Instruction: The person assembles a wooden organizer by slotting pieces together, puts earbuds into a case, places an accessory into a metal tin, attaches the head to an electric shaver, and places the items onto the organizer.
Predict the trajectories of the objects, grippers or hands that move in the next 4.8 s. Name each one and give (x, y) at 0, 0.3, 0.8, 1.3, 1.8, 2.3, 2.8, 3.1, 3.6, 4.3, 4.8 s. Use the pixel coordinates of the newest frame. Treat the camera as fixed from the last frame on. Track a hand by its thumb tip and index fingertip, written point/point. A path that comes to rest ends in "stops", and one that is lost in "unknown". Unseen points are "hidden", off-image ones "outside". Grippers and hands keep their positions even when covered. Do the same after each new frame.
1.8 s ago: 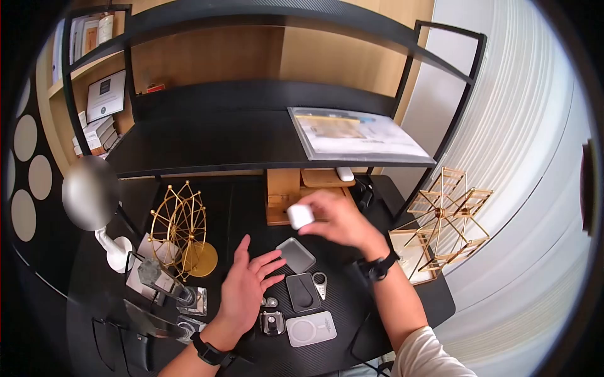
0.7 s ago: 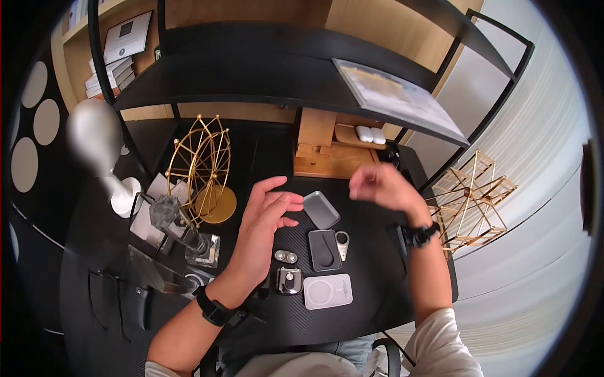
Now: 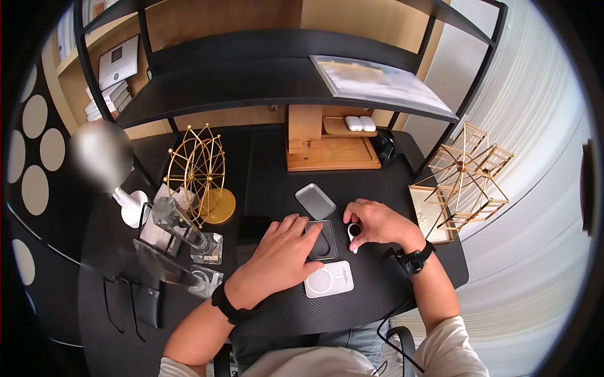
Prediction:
metal tin base with foam insert: (322, 240) (324, 238) (319, 192) (290, 187) (286, 182) (291, 185) (290, 189) (286, 195) (280, 190) (319, 175) (334, 149)
gray metal tin lid: (315, 201) (315, 201) (315, 201) (315, 201) (315, 201) (315, 201) (320, 207) (316, 170) (280, 183) (320, 172) (334, 146)
silver teardrop ring accessory: (354, 236) (358, 237) (329, 182) (302, 177) (294, 185) (297, 187) (293, 190) (290, 196) hidden hidden hidden
left hand: (321, 263)/(321, 220) (317, 256)/(314, 216) (323, 211)/(308, 170) (295, 195)/(275, 174) (287, 184)/(275, 161) (306, 195)/(282, 164) (299, 192)/(283, 165) (295, 193)/(282, 176) (262, 177)/(271, 170) (288, 179)/(276, 168) (298, 184)/(302, 170)
right hand: (353, 247)/(350, 221) (359, 235)/(359, 226) (329, 165)/(325, 167) (318, 179)/(314, 167) (298, 184)/(299, 168) (301, 163)/(312, 156) (325, 202)/(333, 197) (334, 172)/(328, 154) (293, 201)/(289, 182) (329, 187)/(331, 166) (337, 160)/(339, 146)

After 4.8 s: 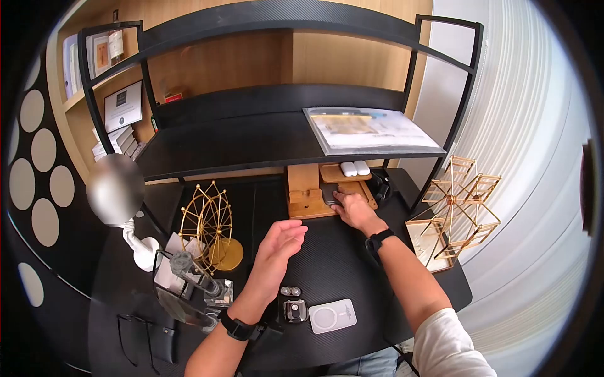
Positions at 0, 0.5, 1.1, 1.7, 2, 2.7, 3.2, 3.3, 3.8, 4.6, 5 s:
white magnetic power bank: (332, 316) (332, 316) (368, 202) (355, 189) stops
twin rotary shaver head: (291, 291) (291, 291) (291, 291) (291, 291) (291, 291) (291, 291) (291, 291) (291, 291) (304, 283) (316, 264) (318, 259)
compact chrome shaver body: (295, 311) (295, 311) (295, 311) (295, 311) (295, 311) (295, 311) (295, 311) (295, 311) (295, 311) (295, 310) (309, 305)
left hand: (298, 236)/(302, 223) (292, 232)/(297, 220) (304, 238)/(313, 234) (307, 245)/(315, 243) (303, 242)/(311, 240) (310, 245)/(315, 246) (301, 262)/(300, 257) (292, 277)/(293, 268) (294, 290)/(294, 282) (293, 314)/(289, 289) (306, 317)/(306, 296)
right hand: (335, 206)/(336, 193) (345, 280)/(334, 261) (369, 215)/(375, 206) (355, 201)/(361, 197) (371, 238)/(371, 235) outside outside outside (440, 373)/(434, 370) (324, 257)/(316, 261) (329, 254)/(318, 255)

